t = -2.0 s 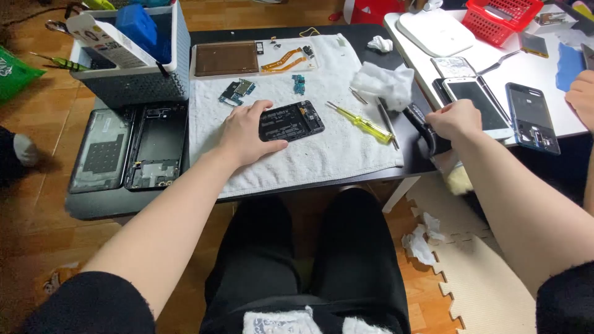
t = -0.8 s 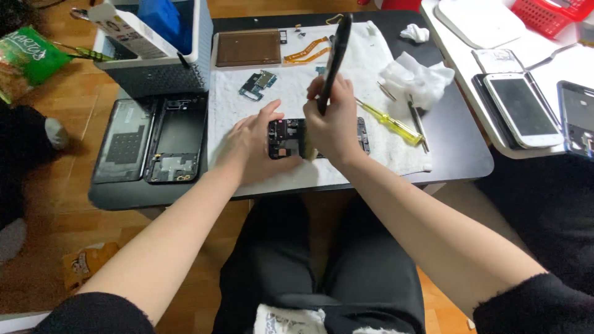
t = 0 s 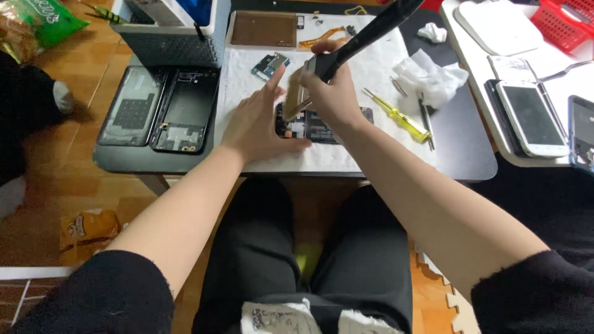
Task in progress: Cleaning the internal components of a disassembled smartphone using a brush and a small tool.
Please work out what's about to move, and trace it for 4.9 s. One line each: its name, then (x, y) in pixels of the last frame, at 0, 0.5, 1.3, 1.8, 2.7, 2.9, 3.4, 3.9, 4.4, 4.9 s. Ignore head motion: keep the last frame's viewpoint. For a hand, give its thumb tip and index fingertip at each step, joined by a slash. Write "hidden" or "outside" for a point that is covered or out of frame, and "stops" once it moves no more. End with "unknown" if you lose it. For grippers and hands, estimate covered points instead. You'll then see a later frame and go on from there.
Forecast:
black-handled paintbrush: (332, 61) (297, 79) (335, 91) (337, 95) (335, 99) (335, 99) (338, 98) (341, 93) stops
opened black smartphone chassis with battery: (323, 125) (335, 122) (331, 128) (334, 129) (338, 132) (337, 131) (338, 132) (337, 127) (334, 131) (332, 123)
left hand: (309, 147)/(281, 66) (307, 145)/(287, 67) (304, 155)/(283, 87) (307, 150)/(281, 91) (304, 154)/(288, 93) (306, 148)/(288, 94) (307, 155)/(286, 100) (301, 154)/(284, 96) (300, 153)/(287, 97) (291, 153)/(286, 92)
right hand: (308, 71)/(313, 52) (286, 104)/(278, 86) (305, 102)/(307, 75) (303, 106)/(306, 79) (302, 110)/(308, 84) (308, 111)/(308, 87) (309, 99)/(311, 82) (309, 89)/(314, 77) (306, 103)/(314, 79) (304, 99)/(309, 78)

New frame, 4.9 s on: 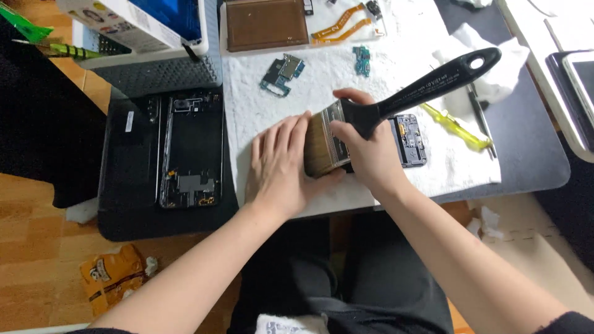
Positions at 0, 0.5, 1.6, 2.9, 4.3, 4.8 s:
black-handled paintbrush: (382, 109) (374, 108) (360, 150) (351, 119) (301, 120) (296, 134)
opened black smartphone chassis with battery: (369, 145) (365, 119) (356, 106) (365, 119) (355, 131) (362, 128)
left hand: (322, 182)/(308, 114) (340, 164)/(301, 105) (331, 150)/(299, 104) (330, 161)/(297, 108) (337, 174)/(293, 127) (343, 182)/(295, 139)
right hand: (334, 122)/(335, 92) (330, 109)/(319, 91) (323, 157)/(316, 134) (315, 131)/(303, 88) (290, 157)/(276, 126) (282, 149)/(286, 130)

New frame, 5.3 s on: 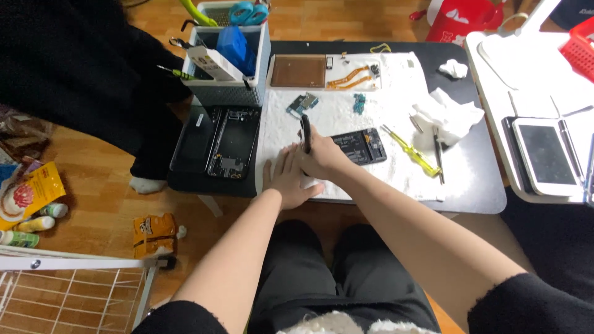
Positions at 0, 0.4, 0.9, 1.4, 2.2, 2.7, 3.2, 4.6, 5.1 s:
black-handled paintbrush: (307, 145) (307, 150) (305, 157) (318, 128) (331, 139) (340, 141) (342, 137) (347, 123) (333, 124)
right hand: (295, 152)/(298, 141) (299, 160)/(302, 147) (301, 164)/(303, 154) (301, 145)/(301, 132) (308, 153)/(308, 143) (322, 157)/(323, 140) (320, 150)/(319, 140) (325, 130)/(333, 134) (315, 109)/(326, 130)

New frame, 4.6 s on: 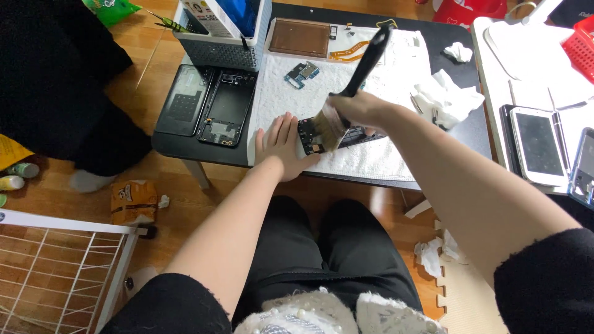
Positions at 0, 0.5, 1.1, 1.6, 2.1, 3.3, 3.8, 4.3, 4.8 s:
black-handled paintbrush: (347, 95) (332, 95) (302, 109) (305, 106) (308, 109) (313, 104) (323, 102) (297, 104) (310, 117)
right hand: (324, 100)/(331, 106) (316, 75)/(324, 102) (289, 124)/(299, 128) (284, 117)/(292, 122) (297, 123)/(298, 123) (300, 110)/(301, 105) (306, 107)/(309, 110) (295, 122)/(293, 100) (292, 117)/(290, 112)

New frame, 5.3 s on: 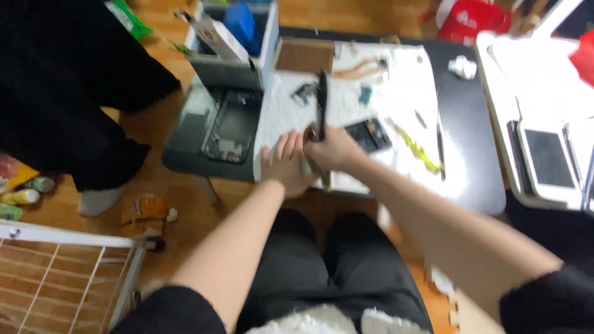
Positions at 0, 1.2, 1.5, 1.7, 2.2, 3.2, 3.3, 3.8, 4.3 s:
black-handled paintbrush: (319, 130) (338, 138) (334, 133) (321, 135) (341, 125) (331, 119) (332, 117) (335, 118) (311, 119)
right hand: (305, 147)/(305, 142) (317, 140)/(314, 134) (314, 142)/(310, 135) (307, 146)/(303, 137) (316, 137)/(315, 127) (310, 129)/(312, 120) (314, 125)/(315, 117) (319, 127)/(315, 111) (296, 126)/(288, 107)

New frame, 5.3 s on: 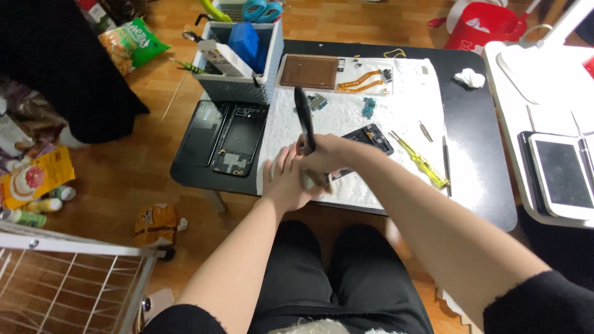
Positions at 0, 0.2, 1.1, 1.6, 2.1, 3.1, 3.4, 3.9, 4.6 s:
black-handled paintbrush: (309, 141) (311, 127) (318, 120) (318, 161) (329, 157) (336, 154) (334, 159) (353, 155) (345, 144)
right hand: (296, 168)/(299, 161) (288, 137)/(294, 138) (298, 127)/(289, 124) (303, 154)/(294, 147) (311, 158)/(304, 150) (312, 163)/(306, 138) (312, 163)/(303, 139) (324, 167)/(313, 143) (322, 155)/(312, 135)

